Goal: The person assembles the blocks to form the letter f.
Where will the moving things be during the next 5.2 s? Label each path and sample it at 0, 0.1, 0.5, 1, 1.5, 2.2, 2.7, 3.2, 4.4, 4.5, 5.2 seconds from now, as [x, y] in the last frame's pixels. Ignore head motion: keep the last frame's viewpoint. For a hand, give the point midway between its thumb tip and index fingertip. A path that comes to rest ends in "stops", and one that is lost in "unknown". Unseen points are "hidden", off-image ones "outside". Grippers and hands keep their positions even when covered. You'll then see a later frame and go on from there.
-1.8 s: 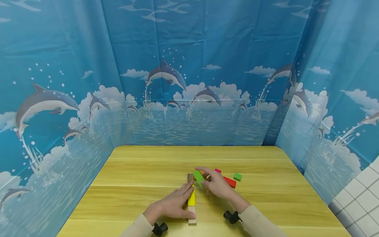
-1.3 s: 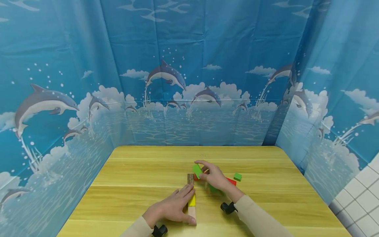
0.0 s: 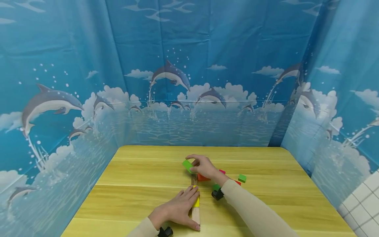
green rectangular block: [188, 167] [188, 167] [185, 170] [185, 176] stops
right hand: [194, 163] [193, 164] [191, 168] [192, 172] [194, 169] [204, 173] [207, 178] [206, 179] [227, 186] [228, 188] [231, 190]

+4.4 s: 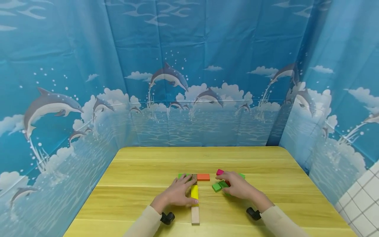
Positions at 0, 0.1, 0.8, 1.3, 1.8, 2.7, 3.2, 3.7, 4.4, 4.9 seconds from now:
green rectangular block: [223, 185] [223, 185] [226, 187] [226, 187] [226, 187] [220, 181] [212, 172] [206, 164] [200, 164] [196, 165]
right hand: [224, 184] [225, 185] [227, 187] [226, 187] [226, 187] [221, 180] [215, 169] [209, 162] [203, 162] [200, 164]

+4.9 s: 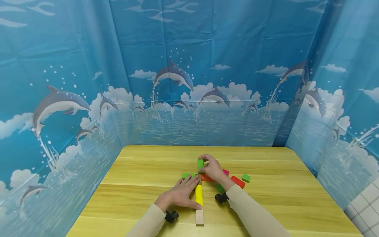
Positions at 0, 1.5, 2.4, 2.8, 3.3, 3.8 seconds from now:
right hand: [204, 164] [203, 165] [215, 167] [224, 170] [234, 175] [238, 180]

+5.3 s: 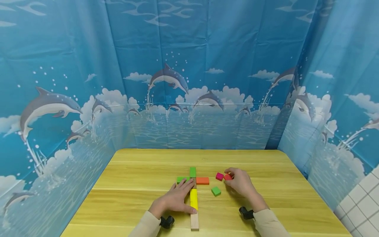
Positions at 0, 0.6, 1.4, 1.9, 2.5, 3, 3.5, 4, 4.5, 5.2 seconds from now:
red rectangular block: [228, 178] [227, 180] [219, 171] [213, 167] [209, 164] [206, 163] [203, 163] [200, 162] [199, 162] [197, 164]
right hand: [231, 177] [230, 175] [223, 166] [218, 163] [215, 160] [212, 159] [210, 159] [207, 159] [205, 160] [205, 162]

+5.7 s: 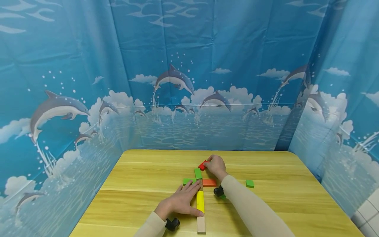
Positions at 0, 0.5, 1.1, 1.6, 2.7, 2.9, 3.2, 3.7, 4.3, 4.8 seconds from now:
small green square block: [223, 196] [223, 196] [223, 196] [223, 196] [223, 196] [223, 196] [223, 196] [223, 194] [222, 194] [220, 183]
right hand: [211, 163] [203, 164] [202, 171] [203, 171] [216, 170] [220, 177] [225, 187] [227, 196] [227, 194] [225, 184]

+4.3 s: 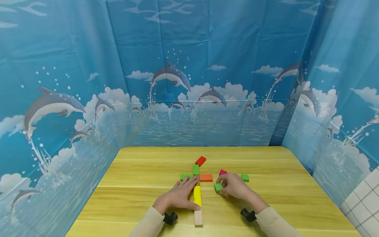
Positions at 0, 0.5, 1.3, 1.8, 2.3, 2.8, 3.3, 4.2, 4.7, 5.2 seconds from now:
small green square block: [219, 188] [216, 178] [214, 167] [212, 162] [211, 158] stops
right hand: [223, 188] [222, 179] [219, 168] [217, 164] [216, 159] [216, 158] [215, 159] [215, 158] [215, 158] [216, 155]

